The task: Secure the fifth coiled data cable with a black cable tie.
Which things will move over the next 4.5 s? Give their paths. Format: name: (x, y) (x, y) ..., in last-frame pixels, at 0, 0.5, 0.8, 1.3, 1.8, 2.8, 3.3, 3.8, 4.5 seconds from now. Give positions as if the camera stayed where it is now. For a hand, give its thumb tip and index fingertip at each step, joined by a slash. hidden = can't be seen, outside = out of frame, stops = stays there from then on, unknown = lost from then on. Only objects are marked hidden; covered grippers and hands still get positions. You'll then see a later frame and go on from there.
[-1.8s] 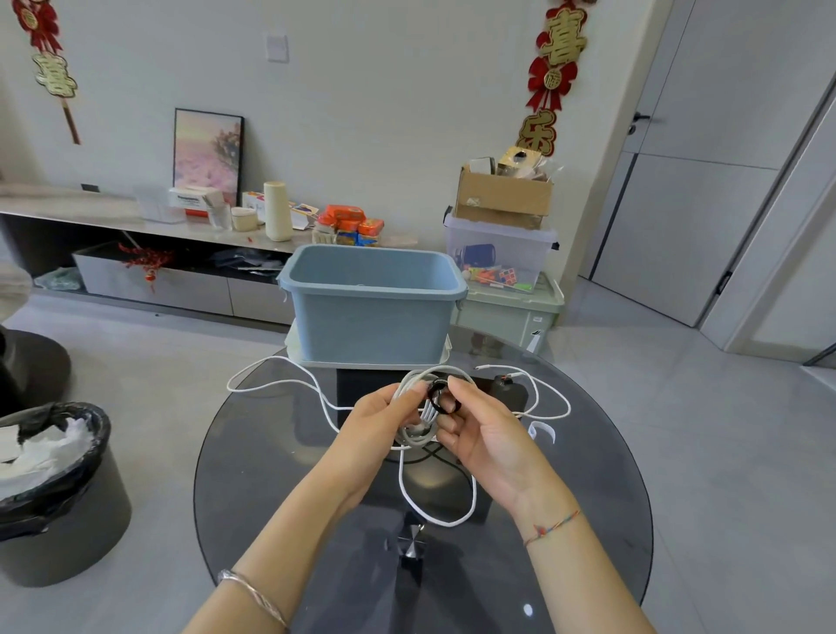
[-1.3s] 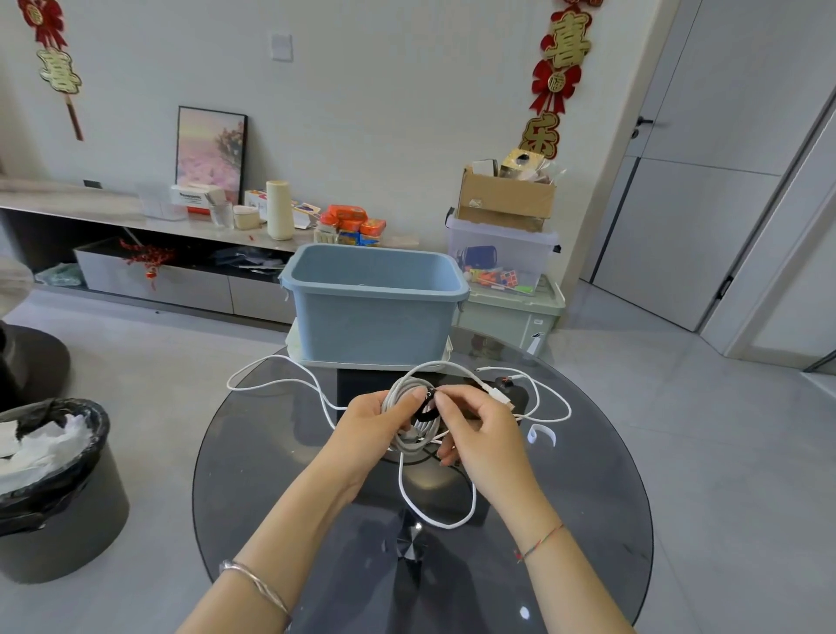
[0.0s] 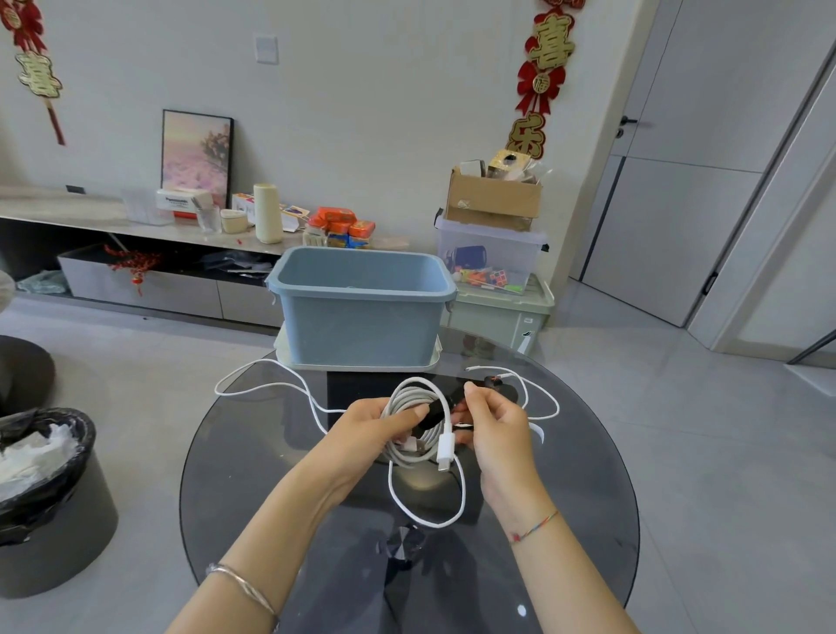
off-white data cable: (414, 424) (402, 430) (399, 429) (414, 436) (406, 427) (396, 424) (387, 430) (402, 419) (387, 400)
black cable tie: (439, 410) (418, 421) (409, 429) (443, 414) (440, 405) (420, 407) (447, 403) (455, 403) (447, 429)
left hand: (426, 405)/(421, 427) (423, 409)/(410, 438) (413, 410)/(403, 433) (432, 416)/(430, 435) (421, 407)/(416, 435) (415, 401)/(406, 425) (386, 406)/(379, 435) (381, 372)/(389, 397) (361, 369)/(352, 401)
right hand: (466, 383)/(455, 401) (431, 395)/(423, 403) (408, 413)/(410, 403) (453, 391)/(445, 412) (462, 385)/(465, 379) (413, 416)/(420, 421) (410, 402)/(422, 419) (433, 397)/(440, 411) (407, 403)/(414, 410)

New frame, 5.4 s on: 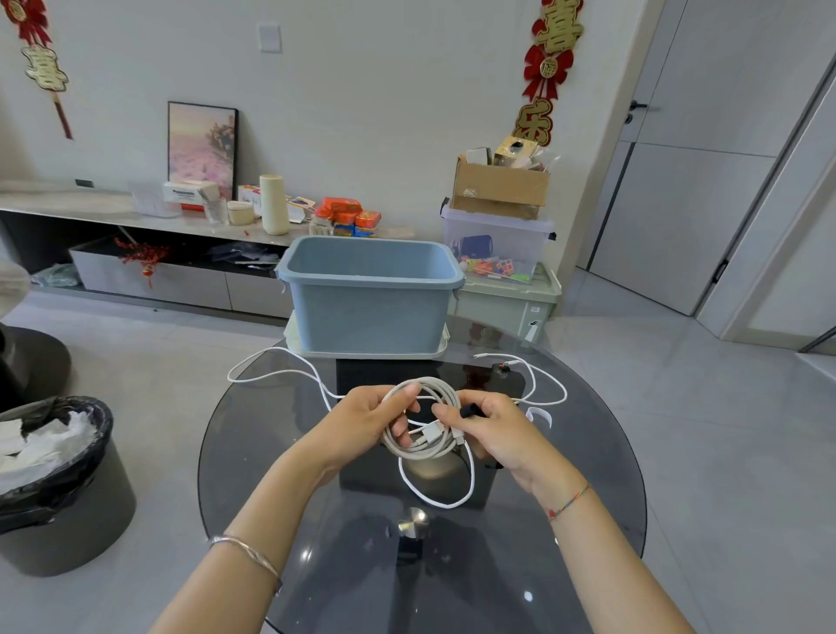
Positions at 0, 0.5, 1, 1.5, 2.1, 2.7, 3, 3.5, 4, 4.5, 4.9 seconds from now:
off-white data cable: (422, 418) (423, 429) (418, 429) (418, 435) (416, 440) (414, 435) (411, 428) (412, 436) (414, 446) stops
black cable tie: (463, 417) (467, 420) (454, 414) (460, 413) (450, 416) (451, 411) (439, 404) (455, 400) (435, 427) (433, 431) (435, 436)
left hand: (417, 384)/(415, 416) (418, 378)/(404, 417) (416, 380)/(400, 419) (419, 381)/(413, 426) (423, 389)/(416, 427) (420, 385)/(417, 428) (411, 381)/(410, 417) (416, 387)/(402, 416) (421, 392)/(424, 420) (421, 395)/(419, 431) (421, 398)/(400, 435)
right hand: (430, 405)/(426, 413) (424, 416)/(449, 391) (454, 377)/(445, 385) (425, 413)/(440, 399) (420, 407)/(429, 392) (416, 413)/(434, 408) (447, 395)/(446, 378) (470, 384)/(477, 380) (435, 401)/(437, 404) (439, 411)/(441, 414) (434, 412)/(435, 415)

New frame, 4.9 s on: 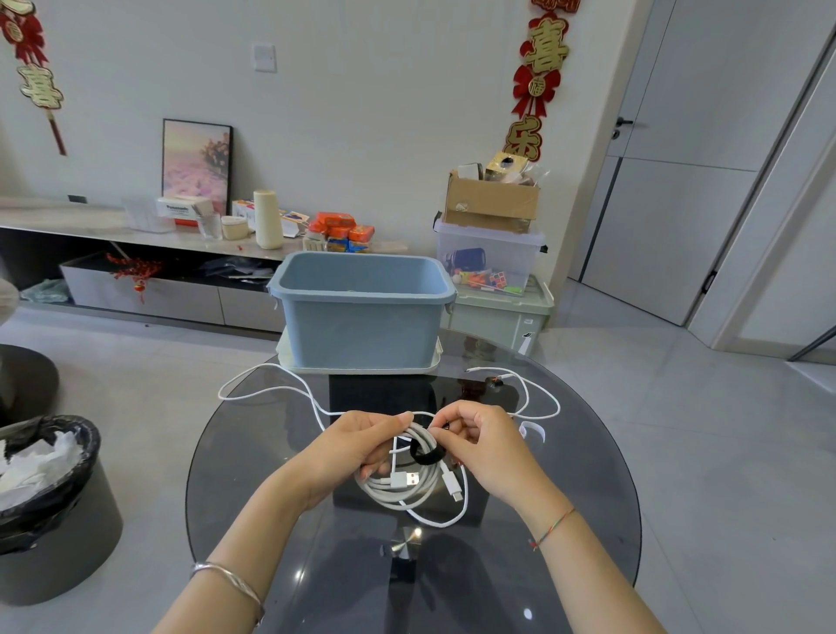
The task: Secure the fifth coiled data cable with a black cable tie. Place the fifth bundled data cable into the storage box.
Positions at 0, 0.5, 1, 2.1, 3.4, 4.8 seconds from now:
off-white data cable: (402, 469) (415, 465) (406, 463) (420, 466) (416, 462) (361, 304)
black cable tie: (427, 454) (432, 434) (411, 415) (440, 427) (431, 426) (374, 296)
left hand: (413, 415)/(392, 453) (414, 413)/(399, 457) (411, 402)/(424, 434) (433, 424)/(448, 423) (429, 422)/(427, 418) (356, 296)/(348, 301)
right hand: (427, 429)/(427, 432) (434, 405)/(435, 412) (417, 412)/(417, 415) (444, 403)/(445, 398) (430, 401)/(421, 426) (374, 301)/(383, 304)

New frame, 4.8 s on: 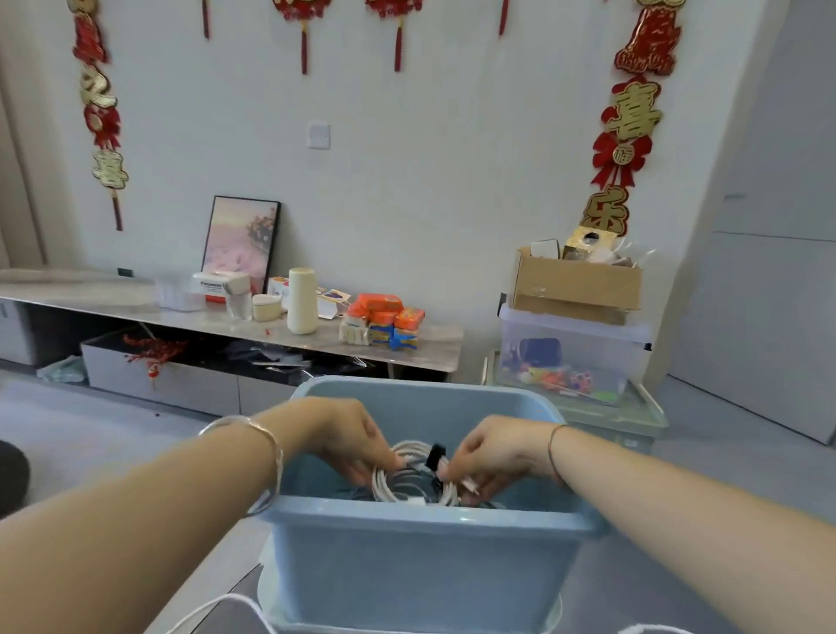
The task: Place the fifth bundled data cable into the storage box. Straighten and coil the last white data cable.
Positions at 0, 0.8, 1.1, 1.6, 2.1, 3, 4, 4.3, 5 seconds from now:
off-white data cable: (413, 476) (420, 492) (424, 501) (424, 501) (424, 501) hidden hidden hidden hidden
black cable tie: (435, 456) (447, 483) (455, 499) (455, 499) (455, 499) hidden hidden hidden hidden
white data cable: (229, 599) (229, 599) (229, 599) outside outside outside outside outside outside
left hand: (405, 460)/(391, 467) (531, 588)/(501, 554) outside outside outside (531, 374)/(565, 414) unknown
right hand: (436, 472)/(452, 477) (592, 573)/(611, 578) outside outside outside outside/(810, 564) unknown

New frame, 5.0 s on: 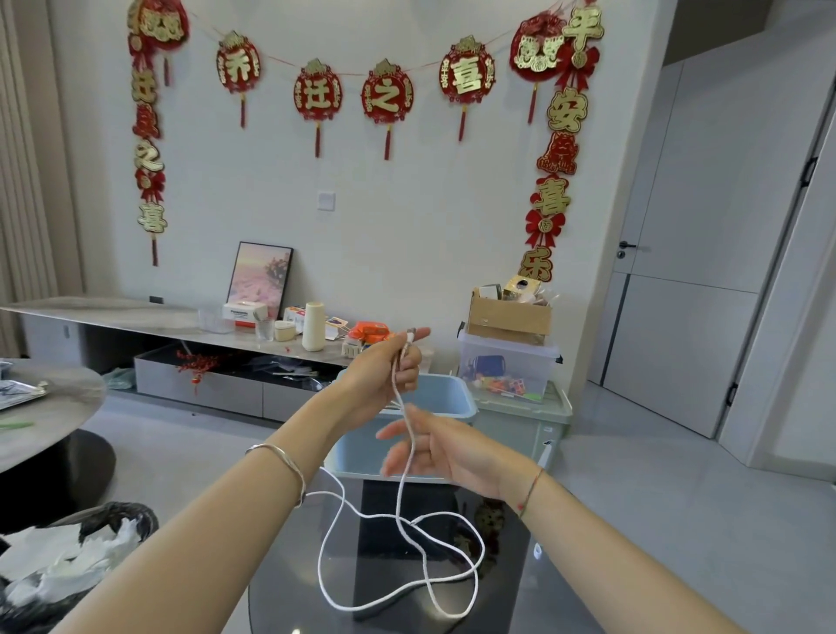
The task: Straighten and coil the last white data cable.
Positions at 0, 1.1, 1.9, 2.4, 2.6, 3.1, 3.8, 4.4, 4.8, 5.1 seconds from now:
white data cable: (400, 518) (444, 530) (429, 559) (428, 489) (420, 525) (445, 550) (483, 525) (483, 535) (488, 494) (434, 513)
left hand: (408, 332)/(433, 334) (436, 411)/(447, 435) (413, 350)/(444, 356) (411, 356)/(408, 389) (403, 332)/(419, 355) (419, 366)/(434, 377) (402, 351)/(427, 354) (431, 411)/(442, 437) (401, 376)/(413, 404) (384, 352)/(409, 354)
right hand: (406, 404)/(382, 437) (444, 382)/(457, 408) (430, 444)/(453, 475) (433, 384)/(435, 375) (403, 414)/(406, 411) (436, 431)/(466, 459) (428, 402)/(434, 404) (425, 448)/(443, 469) (435, 398)/(439, 400) (407, 434)/(404, 430)

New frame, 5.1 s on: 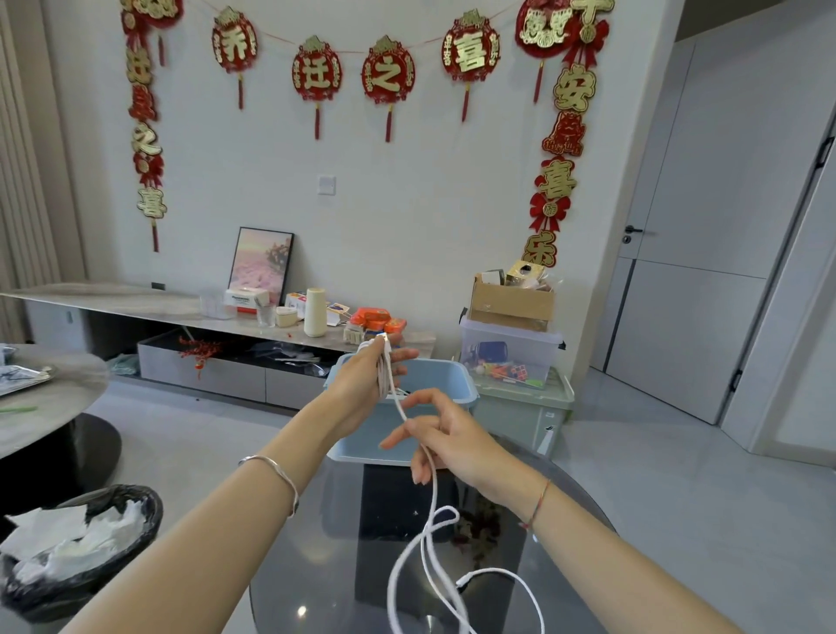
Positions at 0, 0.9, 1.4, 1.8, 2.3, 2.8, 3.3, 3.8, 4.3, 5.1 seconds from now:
white data cable: (432, 497) (471, 445) (396, 424) (403, 456) (413, 458) (377, 425) (411, 396) (394, 376) (398, 426) (406, 431)
left hand: (382, 336)/(407, 338) (400, 356)/(395, 396) (356, 312)/(378, 317) (370, 331)/(395, 335) (406, 330)/(429, 338) (367, 318)/(403, 321) (408, 363)/(430, 409) (393, 325)/(428, 327) (409, 386)/(422, 433) (424, 392)/(446, 454)
right hand: (405, 418)/(402, 414) (428, 394)/(431, 403) (386, 443)/(381, 458) (420, 465)/(410, 439) (403, 425)/(392, 428) (419, 442)/(413, 472) (436, 362)/(423, 383) (408, 430)/(433, 476) (444, 399)/(435, 417) (440, 423)/(457, 447)

